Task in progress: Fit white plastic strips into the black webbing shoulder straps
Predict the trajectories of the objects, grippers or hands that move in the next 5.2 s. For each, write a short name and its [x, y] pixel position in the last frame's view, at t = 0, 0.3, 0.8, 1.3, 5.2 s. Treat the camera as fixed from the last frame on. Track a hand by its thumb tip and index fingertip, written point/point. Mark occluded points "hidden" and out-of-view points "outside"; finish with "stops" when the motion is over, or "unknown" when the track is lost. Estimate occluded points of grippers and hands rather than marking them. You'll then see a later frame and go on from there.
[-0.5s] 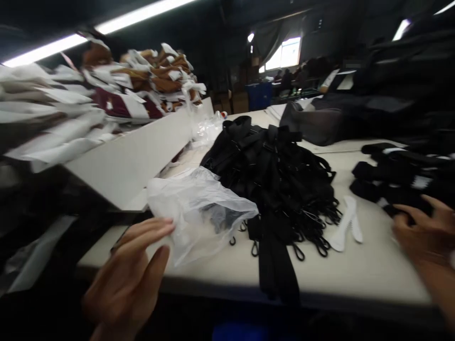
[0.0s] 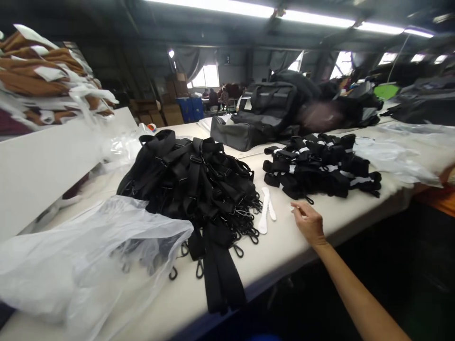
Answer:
black webbing shoulder strap: hidden hidden [237, 201] [228, 191] [217, 188]
right hand: [295, 208]/[290, 204] [269, 203]/[266, 201] [246, 188]/[246, 190] [229, 172]/[231, 180] [216, 149]/[218, 156]

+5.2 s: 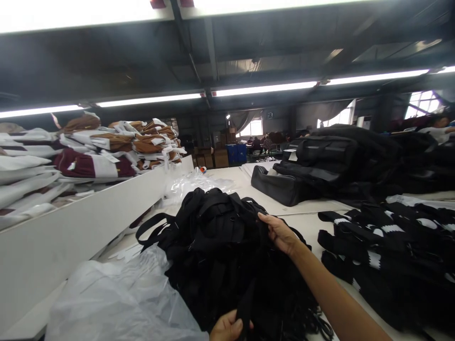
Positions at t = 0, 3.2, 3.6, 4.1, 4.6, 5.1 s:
black webbing shoulder strap: [256, 265] hidden hidden outside outside hidden

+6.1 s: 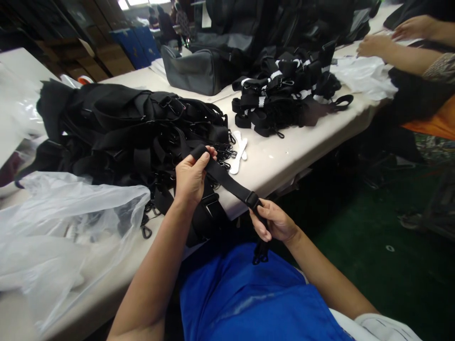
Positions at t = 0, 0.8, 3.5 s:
black webbing shoulder strap: [231, 185] [263, 224] [5, 300]
left hand: [211, 151]/[211, 149] [261, 223]/[270, 207] outside
right hand: [259, 208]/[252, 212] [273, 190]/[263, 192] unknown

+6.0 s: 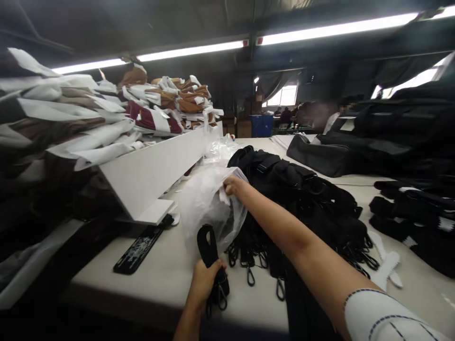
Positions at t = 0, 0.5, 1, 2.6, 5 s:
black webbing shoulder strap: [212, 265] [212, 276] [222, 261] [403, 225] [403, 225]
bunch of white plastic strips: hidden [252, 243] [412, 269] [402, 234] [439, 201]
left hand: [224, 257]/[223, 266] [224, 259]/[219, 261] [235, 257]/[231, 249] [421, 221]/[414, 226] [425, 212]/[420, 191]

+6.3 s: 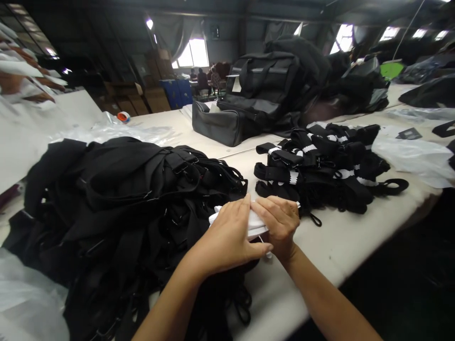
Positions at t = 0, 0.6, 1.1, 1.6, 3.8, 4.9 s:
bunch of white plastic strips: [252, 220] [249, 199] [205, 182] [209, 173] hidden [242, 201]
left hand: [268, 245]/[255, 198] [237, 207]/[243, 204] [210, 183]/[204, 176] [218, 181]/[213, 176] unknown
right hand: [261, 211]/[250, 204] [277, 196]/[279, 174] [231, 238]/[224, 210] [278, 192]/[277, 171] [205, 219]/[196, 184] [231, 181]/[229, 193]

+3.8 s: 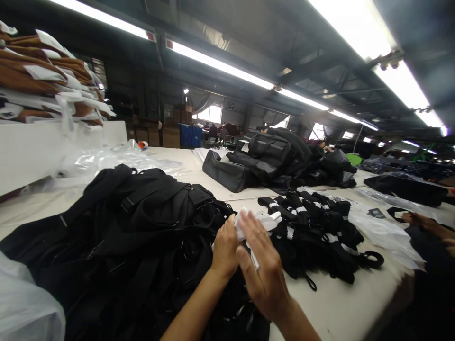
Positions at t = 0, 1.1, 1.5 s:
bunch of white plastic strips: hidden [252, 245] [261, 250]
right hand: [233, 253]/[232, 223] [249, 226]/[242, 236] [257, 235]/[246, 219]

